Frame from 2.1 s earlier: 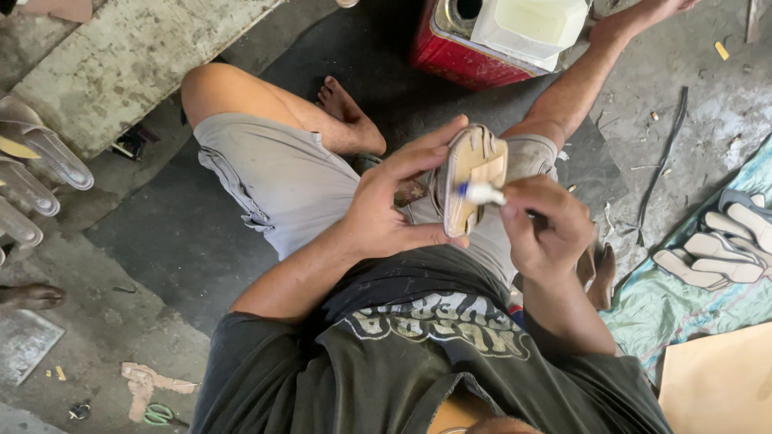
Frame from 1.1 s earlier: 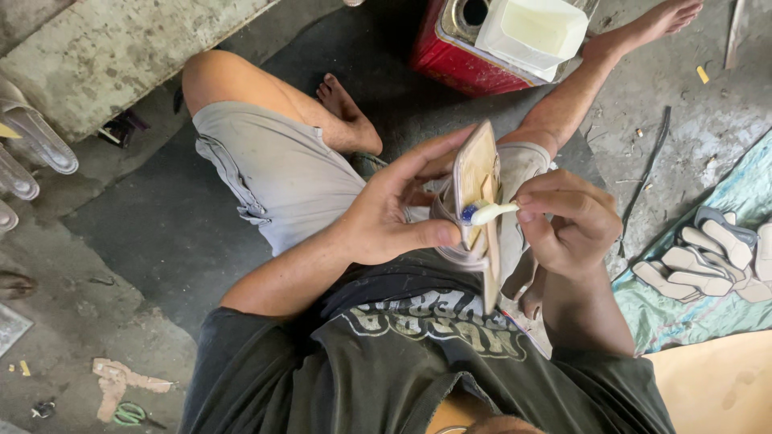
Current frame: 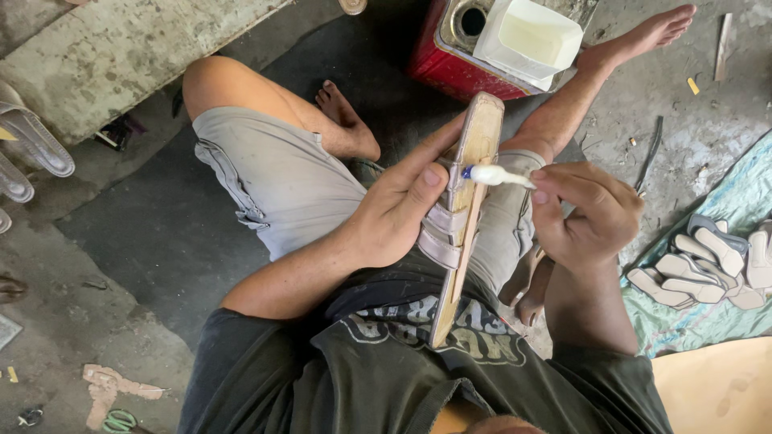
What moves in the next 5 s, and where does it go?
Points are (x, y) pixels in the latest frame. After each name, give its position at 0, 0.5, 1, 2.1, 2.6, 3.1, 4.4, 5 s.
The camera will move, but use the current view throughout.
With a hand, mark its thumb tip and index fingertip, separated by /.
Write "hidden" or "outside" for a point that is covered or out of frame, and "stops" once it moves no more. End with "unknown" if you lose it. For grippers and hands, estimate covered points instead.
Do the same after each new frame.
pale lilac strapped sandal with tan underside: (464, 213) (466, 211) (430, 191) (455, 193) (461, 196) (469, 213) (456, 183) (446, 174)
white toothbrush with blue bristles: (526, 182) (512, 205) (487, 233) (511, 171) (507, 194) (513, 190) (511, 224) (512, 230)
left hand: (437, 173)/(464, 117) (436, 173)/(464, 117) (388, 109)/(438, 109) (432, 174)/(430, 111) (443, 173)/(435, 107) (455, 196)/(456, 126) (451, 235)/(415, 104) (449, 224)/(401, 97)
right hand: (535, 177)/(544, 176) (526, 197)/(531, 195) (512, 229)/(507, 221) (521, 174)/(522, 162) (513, 192)/(517, 185) (519, 188)/(524, 179) (516, 219)/(523, 212) (517, 224)/(523, 217)

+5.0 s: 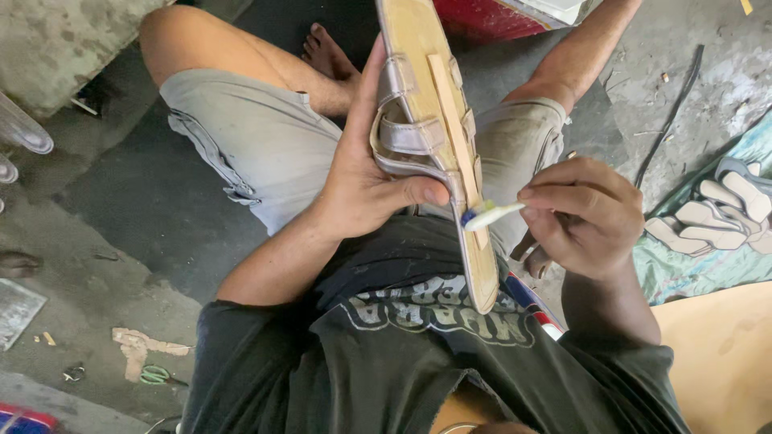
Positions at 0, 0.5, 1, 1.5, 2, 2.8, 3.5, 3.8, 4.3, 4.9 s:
pale lilac strapped sandal with tan underside: (442, 147) (450, 149) (437, 96) (483, 92) (420, 91) (451, 113) (430, 93) (437, 96) (460, 151) (459, 156)
white toothbrush with blue bristles: (519, 206) (520, 195) (542, 272) (628, 130) (570, 144) (488, 164) (482, 198) (483, 197) (505, 149) (553, 90)
left hand: (445, 206)/(384, 55) (449, 207)/(393, 44) (421, 103)/(358, 15) (461, 126)/(451, 56) (439, 135)/(404, 63) (449, 154)/(427, 138) (431, 121)/(419, 94) (436, 139)/(428, 87) (458, 219)/(460, 126) (421, 189)/(453, 120)
right hand: (524, 199)/(532, 191) (525, 188)/(534, 181) (510, 203)/(543, 198) (572, 133)/(587, 113) outside (494, 174)/(494, 159) (483, 202)/(488, 192) (484, 198)/(487, 188) (509, 154)/(514, 143) (552, 106)/(566, 91)

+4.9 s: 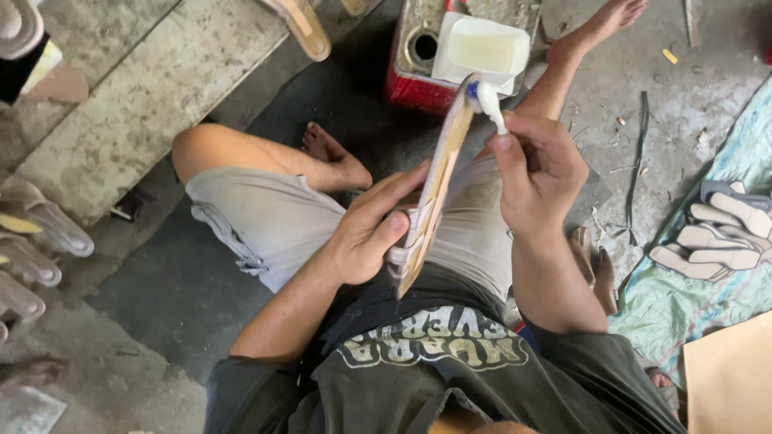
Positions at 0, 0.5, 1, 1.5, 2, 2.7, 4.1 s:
pale lilac strapped sandal with tan underside: (434, 187) (430, 184) (424, 169) (425, 170) (422, 157) (404, 194) (431, 163)
white toothbrush with blue bristles: (501, 127) (484, 154) (463, 191) (475, 184) (478, 210) hidden (482, 199)
left hand: (408, 216)/(426, 161) (407, 207)/(423, 151) (399, 191)/(411, 137) (398, 190)/(413, 137) (395, 183)/(403, 130) (363, 169)/(408, 162) (418, 197)/(405, 132)
right hand: (503, 138)/(511, 125) (485, 154)/(492, 146) (467, 189)/(474, 184) (474, 184)/(479, 177) (491, 204)/(491, 197) unknown

